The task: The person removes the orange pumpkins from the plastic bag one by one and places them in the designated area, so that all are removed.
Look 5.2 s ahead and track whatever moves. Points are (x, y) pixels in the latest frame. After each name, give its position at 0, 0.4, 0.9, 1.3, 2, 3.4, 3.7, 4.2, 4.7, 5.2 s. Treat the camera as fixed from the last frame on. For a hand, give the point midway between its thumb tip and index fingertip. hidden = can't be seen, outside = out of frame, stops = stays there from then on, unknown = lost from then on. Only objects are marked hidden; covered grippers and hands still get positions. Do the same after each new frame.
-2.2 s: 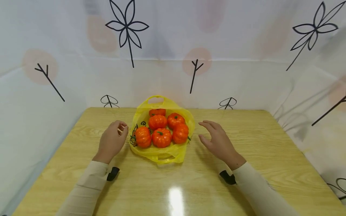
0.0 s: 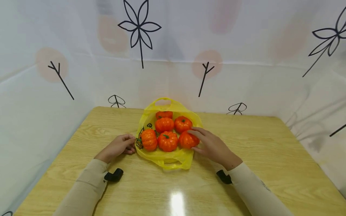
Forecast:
small orange pumpkin: (189, 140) (191, 136) (202, 126) (209, 120) (216, 125) (218, 136) stops
right hand: (195, 141) (198, 138) (209, 127) (218, 120) (225, 119) (227, 130) (227, 132) (227, 132) (231, 128) (233, 122)

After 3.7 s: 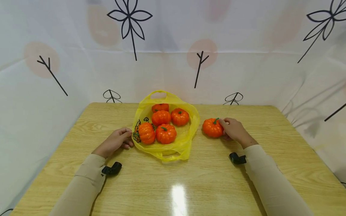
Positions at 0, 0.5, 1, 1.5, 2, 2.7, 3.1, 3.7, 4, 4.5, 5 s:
right hand: (224, 123) (224, 123) (227, 118) (230, 113) (219, 113) (195, 120) (184, 126) (174, 131) (173, 133) stops

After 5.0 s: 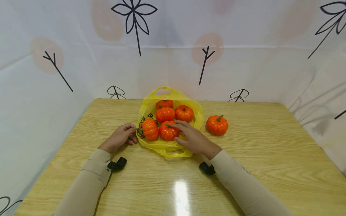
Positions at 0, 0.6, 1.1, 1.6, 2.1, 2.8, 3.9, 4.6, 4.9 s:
small orange pumpkin: (170, 131) (170, 131) (171, 132) (171, 133) (171, 132) (171, 133) (174, 134) (177, 133) (177, 133)

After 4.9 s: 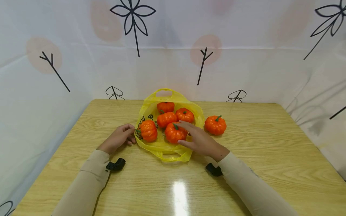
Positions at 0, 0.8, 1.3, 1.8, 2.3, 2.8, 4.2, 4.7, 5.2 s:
small orange pumpkin: (176, 133) (182, 129) (187, 124) (191, 120) (200, 114) (209, 108) (229, 103) (232, 109) (232, 114)
right hand: (181, 134) (188, 132) (194, 127) (198, 122) (207, 117) (216, 112) (234, 104) (237, 108) (237, 112)

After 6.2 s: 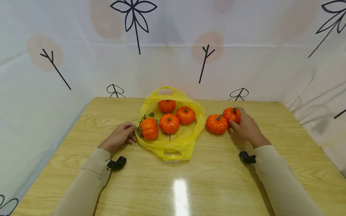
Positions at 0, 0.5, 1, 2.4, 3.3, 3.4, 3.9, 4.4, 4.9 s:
right hand: (237, 115) (236, 115) (237, 113) (213, 114) (197, 114) (195, 114) (183, 117) (174, 121) (173, 125)

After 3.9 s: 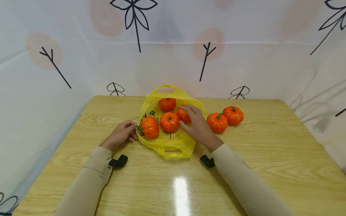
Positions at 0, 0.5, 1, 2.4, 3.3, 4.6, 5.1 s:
small orange pumpkin: (170, 122) (170, 122) (170, 122) (173, 129) (181, 129) (189, 128) (197, 123)
right hand: (184, 115) (175, 119) (174, 124) (176, 131) (185, 133) (194, 133) (203, 128)

